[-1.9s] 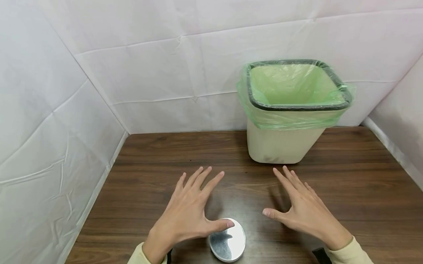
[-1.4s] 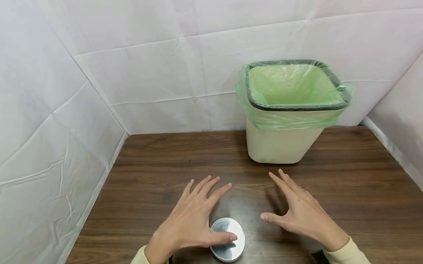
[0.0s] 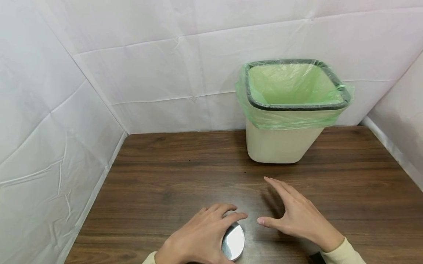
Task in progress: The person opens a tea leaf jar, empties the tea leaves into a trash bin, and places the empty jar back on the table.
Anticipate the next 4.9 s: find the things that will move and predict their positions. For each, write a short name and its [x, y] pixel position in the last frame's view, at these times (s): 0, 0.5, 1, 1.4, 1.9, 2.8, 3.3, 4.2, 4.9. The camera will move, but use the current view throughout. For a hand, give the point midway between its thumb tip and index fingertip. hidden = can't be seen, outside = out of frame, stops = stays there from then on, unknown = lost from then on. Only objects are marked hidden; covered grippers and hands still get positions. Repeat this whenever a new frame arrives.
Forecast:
clear jar of tea leaves: [233, 243] [233, 243] [236, 245] [243, 240] [247, 225] [252, 216] [253, 212] [254, 207] [260, 208]
round clear jar lid: [231, 241] [231, 241] [231, 238] [233, 232] [233, 219] [232, 209] [233, 205] [235, 199] [245, 202]
left hand: [245, 236] [245, 239] [244, 238] [247, 230] [247, 215] [247, 204] [248, 200] [251, 194] [258, 193]
right hand: [260, 195] [258, 197] [256, 199] [254, 203] [251, 207] [247, 210] [244, 210] [243, 204] [247, 203]

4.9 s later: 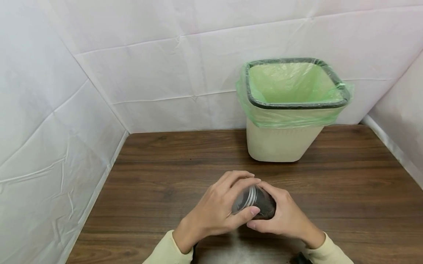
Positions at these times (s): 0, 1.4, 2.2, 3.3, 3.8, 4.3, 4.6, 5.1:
round clear jar lid: [245, 199] [251, 204] [250, 192] [247, 192] [248, 196] stops
left hand: [258, 191] [268, 201] [263, 184] [265, 187] [267, 192] [268, 197] [268, 198] [266, 194]
right hand: [248, 201] [251, 211] [249, 197] [247, 194] [249, 199] [252, 205] stops

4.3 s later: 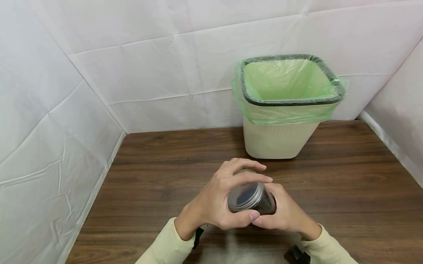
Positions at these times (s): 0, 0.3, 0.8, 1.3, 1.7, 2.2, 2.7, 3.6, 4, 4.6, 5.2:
round clear jar lid: [245, 194] [246, 195] [244, 193] [244, 187] [243, 184] [244, 185] [245, 188] [248, 197] [248, 198] [248, 195] [246, 189]
left hand: [264, 194] [264, 195] [261, 191] [258, 181] [257, 177] [260, 177] [263, 182] [267, 201] [267, 199] [264, 192] [260, 180]
right hand: [248, 203] [250, 205] [248, 203] [245, 194] [247, 188] [248, 189] [247, 192] [251, 201] [252, 205] [250, 200] [249, 191]

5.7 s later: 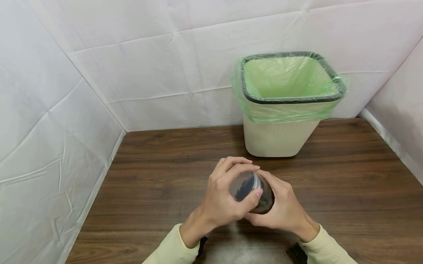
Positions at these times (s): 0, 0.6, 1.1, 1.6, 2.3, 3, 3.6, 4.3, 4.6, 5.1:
clear jar of tea leaves: [260, 194] [261, 196] [262, 196] [264, 199] [265, 201] [263, 199] [262, 197] stops
round clear jar lid: [244, 186] [245, 189] [247, 190] [249, 193] [249, 195] [246, 192] [244, 189] [240, 187] stops
left hand: [259, 178] [262, 184] [264, 194] [267, 199] [266, 197] [263, 185] [260, 182] [254, 180] stops
right hand: [248, 189] [248, 191] [250, 192] [252, 196] [252, 202] [249, 194] stops

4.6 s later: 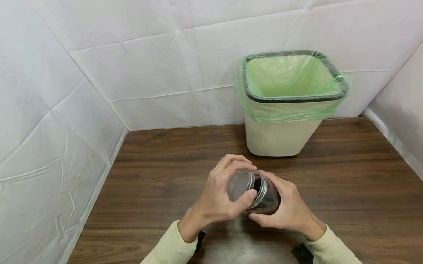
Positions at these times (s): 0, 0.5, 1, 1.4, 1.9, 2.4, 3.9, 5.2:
clear jar of tea leaves: [264, 195] [264, 193] [264, 193] [264, 192] [265, 191] [266, 191] [271, 187] [275, 186]
round clear jar lid: [241, 186] [239, 185] [237, 185] [236, 185] [233, 185] [230, 185] [233, 188] [233, 193]
left hand: [255, 179] [254, 179] [252, 179] [251, 179] [248, 179] [246, 179] [242, 183] [240, 190]
right hand: [251, 191] [252, 191] [253, 190] [255, 190] [256, 189] [258, 189] [267, 186] [271, 185]

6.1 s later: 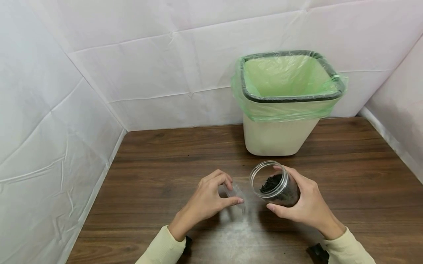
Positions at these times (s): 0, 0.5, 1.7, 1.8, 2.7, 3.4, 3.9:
clear jar of tea leaves: [275, 185] [276, 185] [278, 185] [278, 185] [279, 184] [282, 183] [284, 182]
round clear jar lid: [233, 195] [231, 197] [231, 201] stops
left hand: [236, 195] [235, 197] [233, 202] [233, 201] [236, 199] [238, 187] [238, 181]
right hand: [271, 184] [273, 184] [275, 185] [274, 185] [275, 183] [278, 182] [282, 180]

